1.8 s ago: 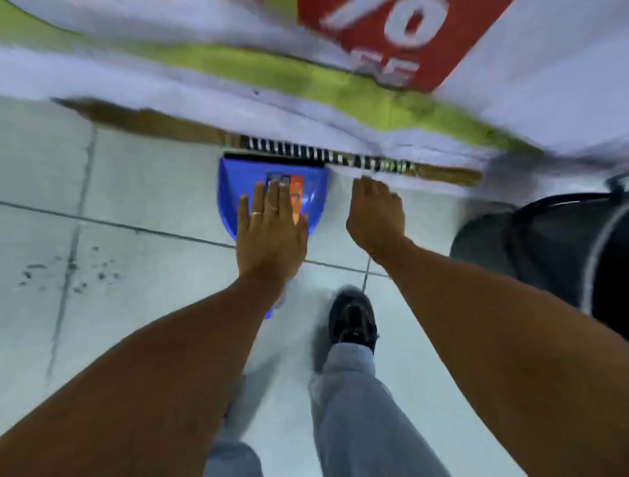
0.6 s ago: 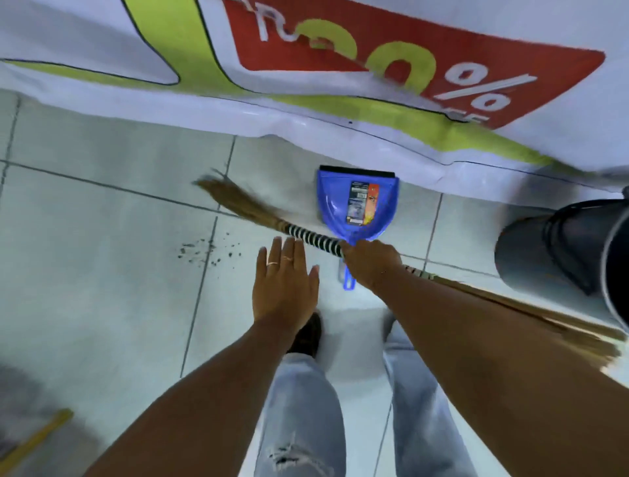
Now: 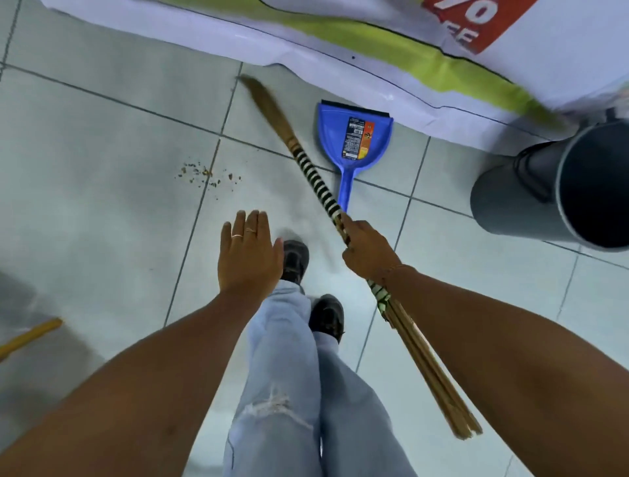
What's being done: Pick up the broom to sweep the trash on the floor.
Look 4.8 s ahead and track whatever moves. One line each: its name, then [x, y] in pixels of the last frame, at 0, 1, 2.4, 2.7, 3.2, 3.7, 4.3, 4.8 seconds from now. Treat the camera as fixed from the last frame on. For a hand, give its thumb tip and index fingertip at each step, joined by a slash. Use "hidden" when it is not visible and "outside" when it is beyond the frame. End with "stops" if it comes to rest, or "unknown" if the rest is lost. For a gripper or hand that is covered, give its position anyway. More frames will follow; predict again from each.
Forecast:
straw broom with striped handle: [325, 197] [222, 178] [228, 104] [252, 117] [213, 95] [231, 174] [173, 321] [197, 296]
small pile of brown trash crumbs: [207, 176] [207, 176] [207, 176] [190, 179] [141, 150] [152, 186] [188, 194] [188, 194]
left hand: [274, 245]/[255, 222] [141, 206]/[119, 176] [193, 145]/[171, 131] [206, 170]/[184, 154] [181, 166]/[159, 152] [167, 240]/[147, 218] [125, 335]/[112, 308] [122, 321]/[106, 289]
right hand: [347, 248]/[342, 211] [253, 226]/[252, 200] [254, 101]/[252, 108] [313, 120]/[284, 115] [245, 102]/[239, 102] [306, 202]/[276, 187] [200, 343]/[204, 324] [241, 330]/[234, 303]

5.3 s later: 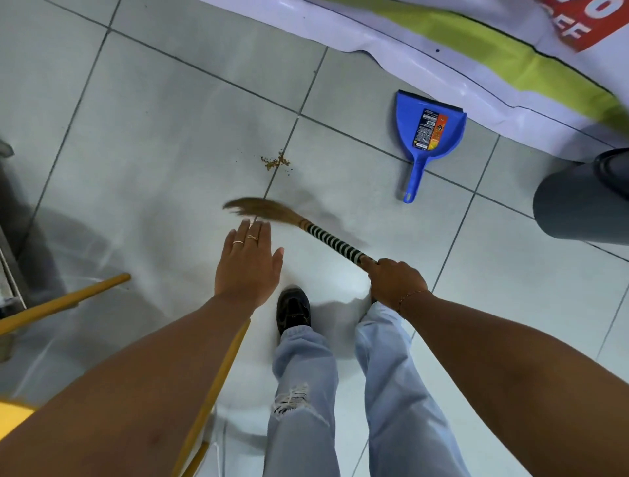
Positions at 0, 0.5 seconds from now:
straw broom with striped handle: [340, 247] [364, 238]
left hand: [278, 247]/[261, 220] [294, 233]/[277, 205]
right hand: [376, 273]/[361, 253] [378, 283]/[377, 256]

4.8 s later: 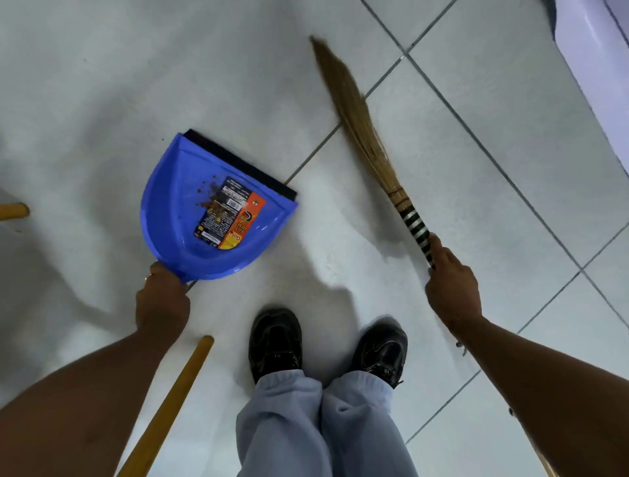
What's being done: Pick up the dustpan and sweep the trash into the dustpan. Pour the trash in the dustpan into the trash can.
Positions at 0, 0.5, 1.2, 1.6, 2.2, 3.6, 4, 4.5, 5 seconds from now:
straw broom with striped handle: [421, 234] [342, 150] [369, 187] [435, 220] outside outside outside outside outside
blue plastic dustpan: [216, 209] [223, 233] [187, 246] [256, 188] outside outside outside outside outside
small pile of brown trash crumbs: [216, 204] [219, 228] [189, 238] [248, 180] outside outside outside hidden hidden
left hand: [184, 290]/[164, 278] [229, 311]/[212, 308] [215, 311]/[191, 310] [257, 297]/[221, 283] outside outside outside outside outside
right hand: [430, 266]/[429, 225] [373, 177]/[352, 141] [421, 199]/[381, 177] [474, 272]/[459, 218] outside outside outside outside outside

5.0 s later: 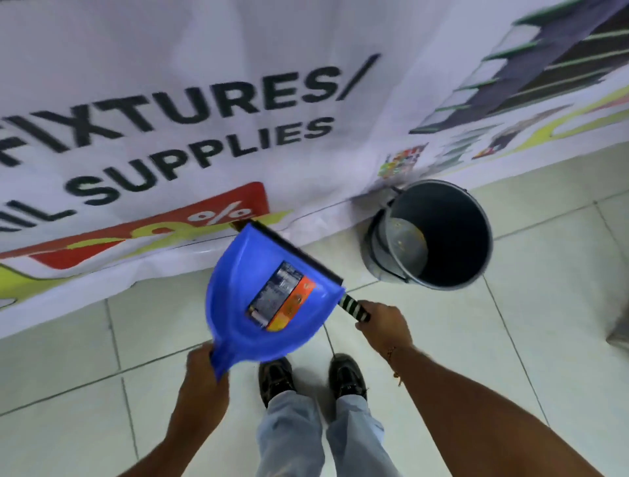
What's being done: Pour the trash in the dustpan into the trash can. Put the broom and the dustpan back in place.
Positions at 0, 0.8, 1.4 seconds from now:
straw broom with striped handle: [352, 307] [206, 264] [218, 265]
blue plastic dustpan: [272, 295] [241, 312] [259, 284]
left hand: [217, 376]/[213, 360] [245, 362]/[237, 356] [278, 317]/[263, 317]
right hand: [356, 321]/[351, 307] [221, 258]/[214, 256] [281, 262]/[274, 250]

